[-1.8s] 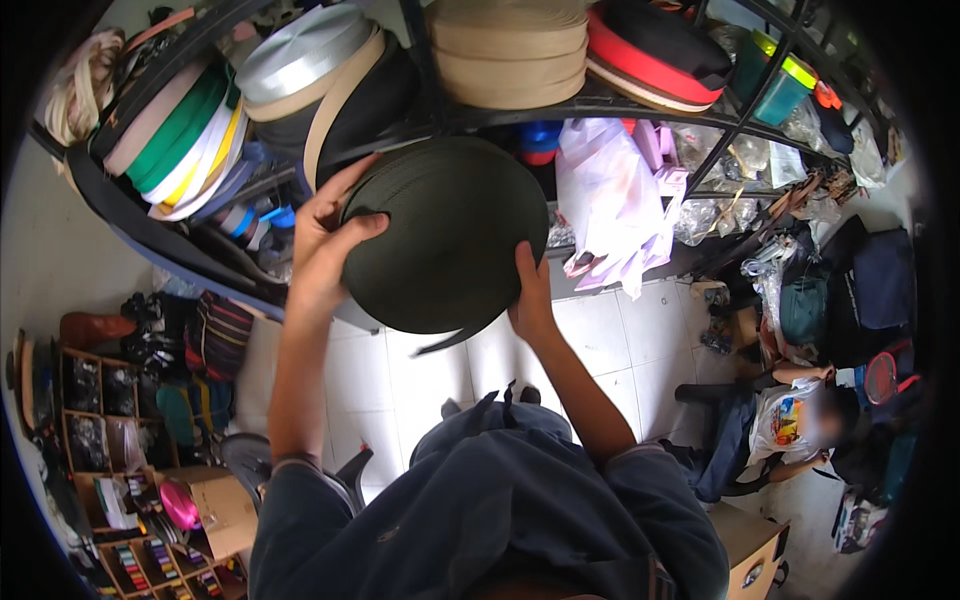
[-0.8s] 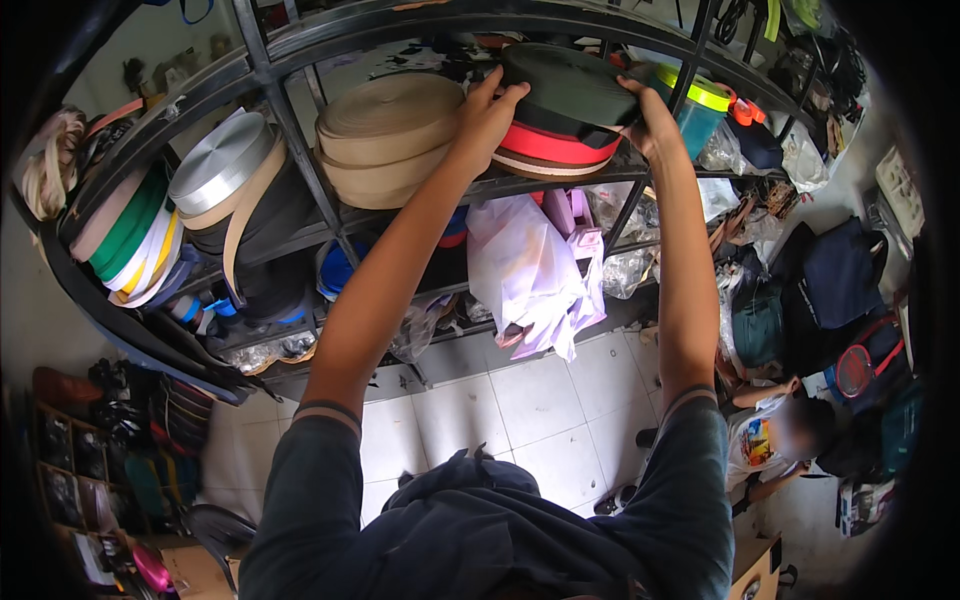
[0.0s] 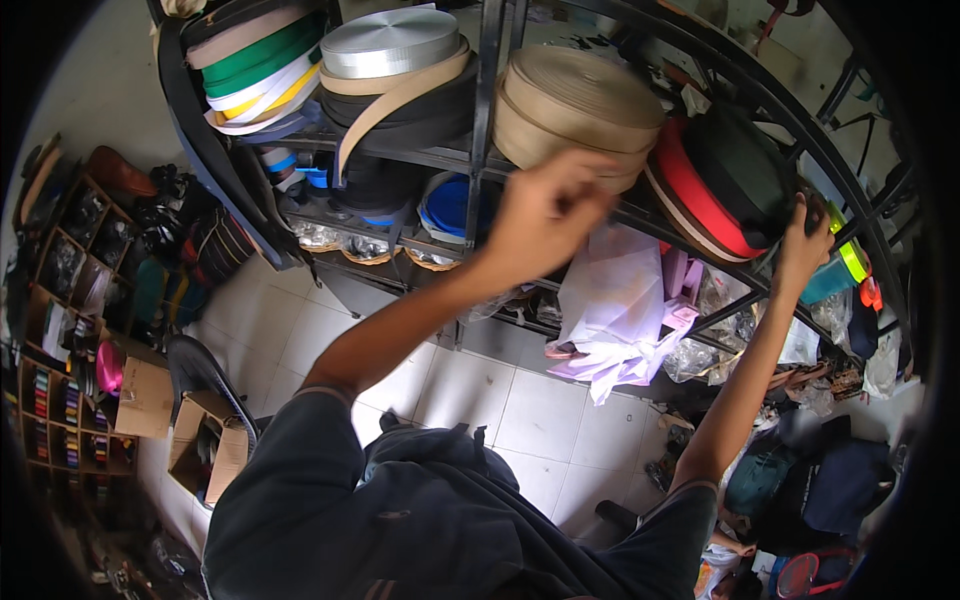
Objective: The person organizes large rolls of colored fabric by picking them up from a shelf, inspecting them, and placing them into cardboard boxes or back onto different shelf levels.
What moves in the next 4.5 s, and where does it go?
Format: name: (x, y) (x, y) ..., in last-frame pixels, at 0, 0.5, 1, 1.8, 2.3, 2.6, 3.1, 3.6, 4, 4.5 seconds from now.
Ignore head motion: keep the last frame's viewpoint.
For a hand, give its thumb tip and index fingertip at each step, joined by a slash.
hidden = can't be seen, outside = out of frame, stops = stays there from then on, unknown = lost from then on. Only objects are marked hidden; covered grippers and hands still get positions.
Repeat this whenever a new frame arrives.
silver-grey webbing roll: (390, 40) (410, 41) (423, 45) (397, 47) (376, 141) (581, 177) (751, 160) (768, 156) (784, 167) (775, 155)
tan webbing roll: (393, 79) (393, 79) (393, 79) (393, 79) (393, 79) (393, 79) (393, 79) (393, 79) (393, 79) (404, 62)
left hand: (603, 196)/(610, 168) (358, 11)/(343, 10) (369, 8)/(385, 6) (339, 17)/(354, 13) (297, 122)/(301, 88) (491, 121)/(507, 91) (690, 73)/(715, 79) (724, 86)/(722, 86) (735, 111)/(734, 106) (384, 90)/(377, 60)
right hand: (799, 196)/(817, 200) (414, 95)/(456, 62) (395, 75)/(474, 30) (373, 91)/(462, 41) (382, 249)/(494, 152) (565, 303)/(695, 231) (772, 229)/(815, 209) (799, 205)/(815, 192) (816, 216)/(825, 213) (621, 222)/(627, 208)

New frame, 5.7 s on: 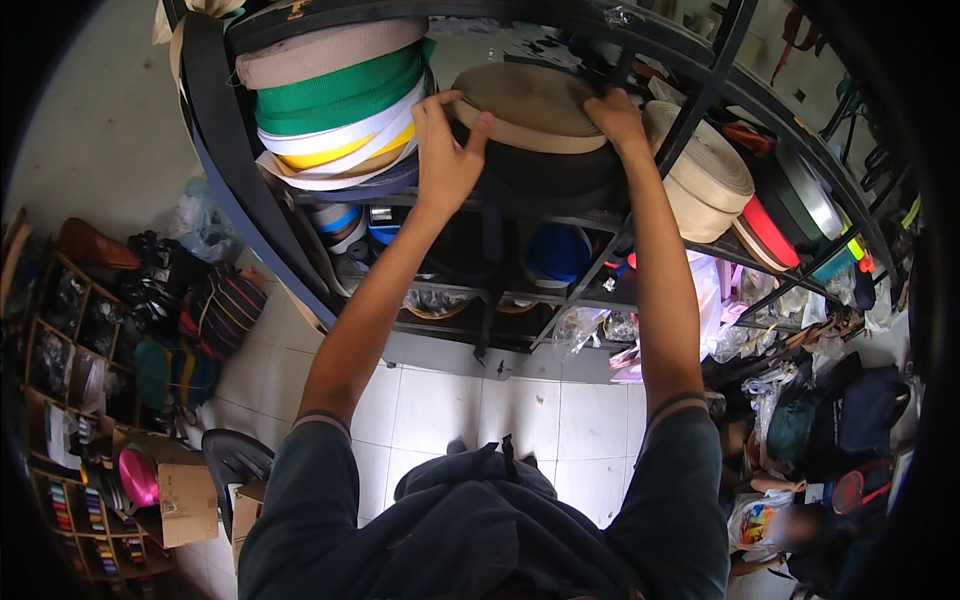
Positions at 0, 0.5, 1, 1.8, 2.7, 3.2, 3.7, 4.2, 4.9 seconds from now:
tan webbing roll: (530, 106) (532, 104) (529, 111) (723, 248) (689, 121) (683, 130) (712, 147) stops
left hand: (492, 121)/(457, 95) (467, 88)/(445, 83) (446, 103)/(432, 72) (693, 233)/(674, 176) (665, 93)/(643, 88) (671, 102)/(627, 92) (549, 175)/(526, 153) (242, 108)/(237, 107) (257, 58)/(245, 68)
right hand: (584, 100)/(596, 99) (592, 96)/(598, 104) (619, 108)/(617, 101) (785, 284)/(779, 257) (736, 134)/(720, 125) (730, 134)/(713, 127) (718, 193)/(740, 165) (503, 117)/(537, 60) (428, 7)/(426, 6)

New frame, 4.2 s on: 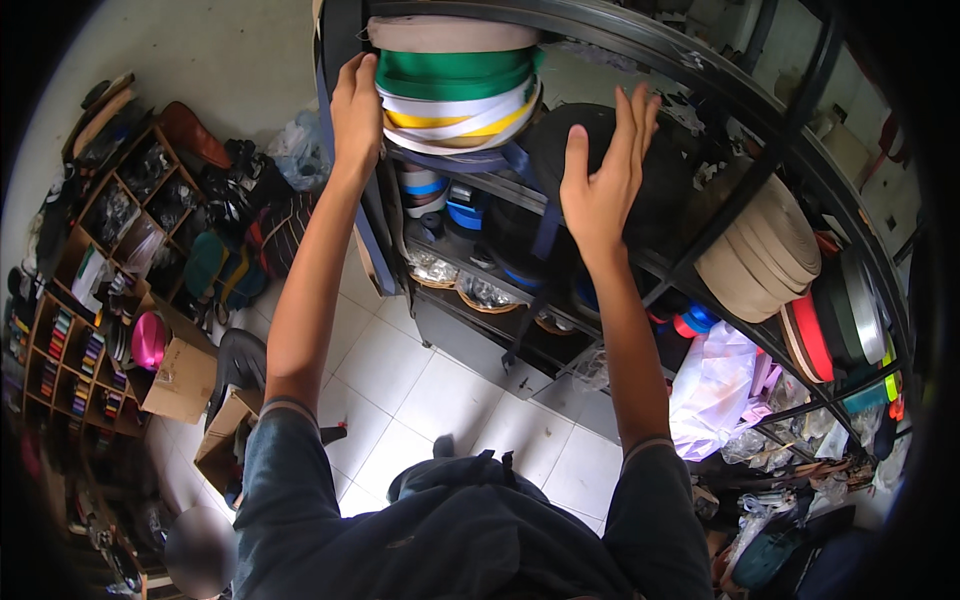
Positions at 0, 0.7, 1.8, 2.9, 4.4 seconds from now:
tan webbing roll: (782, 232) (782, 232) (782, 232) (782, 232) (747, 201)
pinkish-brown webbing roll: (451, 34) (466, 37) (480, 41) (583, 99) (744, 425)
left hand: (367, 59)/(364, 57) (390, 24)/(380, 28) (485, 70)/(384, 29) (461, 62)/(418, 37) (751, 169)/(720, 130)
right hand: (575, 129)/(617, 88) (549, 24)/(550, 22) (589, 31)/(574, 46) (683, 116)/(665, 102) (781, 469)/(772, 449)

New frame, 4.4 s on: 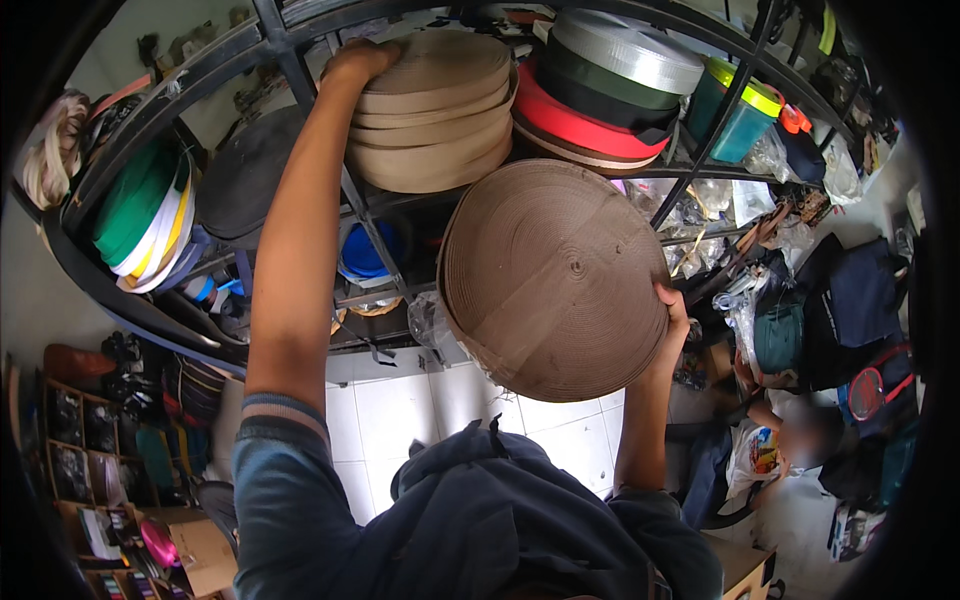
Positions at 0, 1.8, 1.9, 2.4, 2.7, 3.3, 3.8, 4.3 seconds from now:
tan webbing roll: (435, 72) (442, 107) stops
pinkish-brown webbing roll: (557, 279) (444, 64) (436, 60) (422, 61) (417, 55) (423, 63) stops
left hand: (402, 47)/(363, 41) (418, 105)/(330, 78) (410, 99)/(324, 77) (393, 88)/(358, 60) (398, 108)/(363, 77) (399, 237)/(381, 215) (235, 330)/(231, 327) (166, 285)/(146, 274)
right hand: (663, 284)/(637, 270) (542, 31)/(531, 35) (538, 26)/(519, 27) (517, 13)/(498, 15) (528, 37)/(499, 36) (539, 176)/(527, 166) (343, 251)/(334, 247) (223, 305)/(220, 300)

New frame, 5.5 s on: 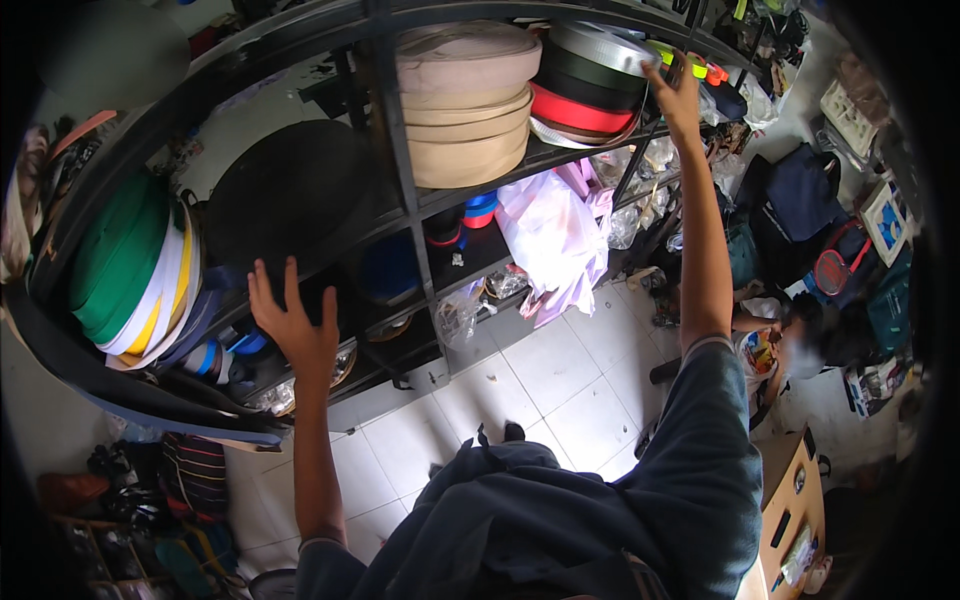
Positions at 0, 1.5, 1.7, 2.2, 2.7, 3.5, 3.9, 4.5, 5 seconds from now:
silver-grey webbing roll: (605, 46) (598, 51) (580, 47) (539, 42) (545, 45) (540, 45) (523, 42) (502, 46) (493, 51)
left hand: (324, 291)/(291, 263) (493, 100)/(482, 60) (495, 100)/(483, 61) (495, 91)/(493, 40) (513, 72)/(531, 29) (519, 61)/(569, 34) (500, 60)/(545, 26) (600, 143)/(586, 131) (417, 72)/(401, 67)
right hand: (645, 68)/(664, 57) (629, 85)/(642, 50) (610, 79)/(619, 42) (524, 71)/(521, 28) (629, 44)/(629, 32) (604, 42)/(607, 42) (566, 56)/(561, 60) (600, 34)/(551, 56) (533, 72)/(545, 19)

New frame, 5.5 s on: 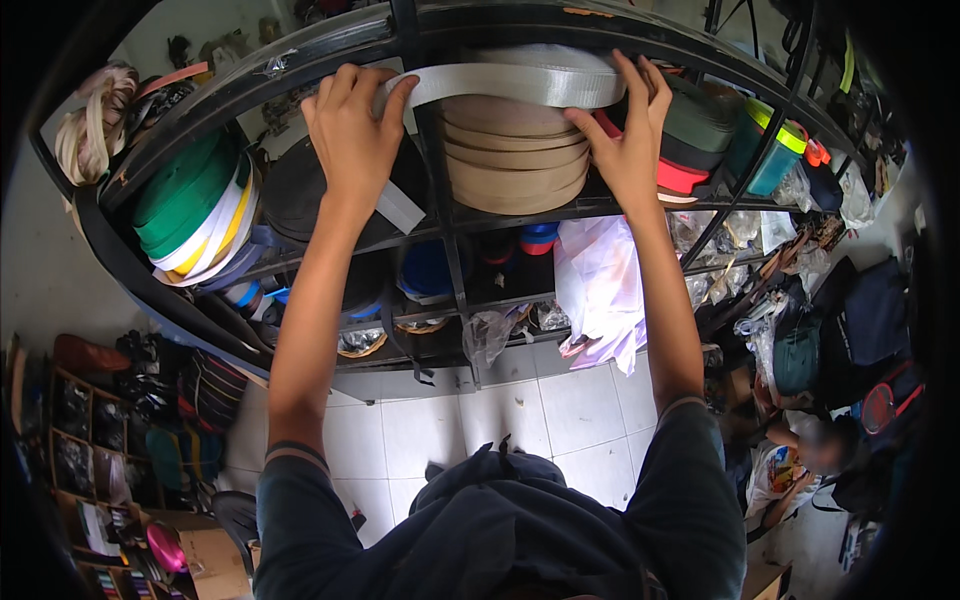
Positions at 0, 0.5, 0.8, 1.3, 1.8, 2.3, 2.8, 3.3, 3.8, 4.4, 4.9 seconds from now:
silver-grey webbing roll: (528, 76) (526, 78) (535, 78) (531, 78) (533, 70) (544, 75) (547, 69) (538, 71) (571, 79) (533, 73) (529, 69)
left hand: (411, 77)/(395, 75) (458, 78)/(459, 59) (502, 96)/(509, 61) (475, 77)/(474, 57) (479, 73)/(473, 76) (467, 59)/(467, 54) (445, 28)/(434, 21) (444, 38)/(432, 37) (519, 97)/(504, 52) (496, 105)/(511, 50) (458, 78)/(471, 50)
right hand: (569, 112)/(613, 56) (559, 102)/(572, 66) (561, 91)/(571, 60) (582, 104)/(579, 60) (588, 100)/(584, 59) (600, 101)/(597, 63) (610, 96)/(611, 63) (601, 99)/(604, 61) (631, 88)/(643, 66) (540, 74)/(607, 56) (513, 76)/(593, 53)

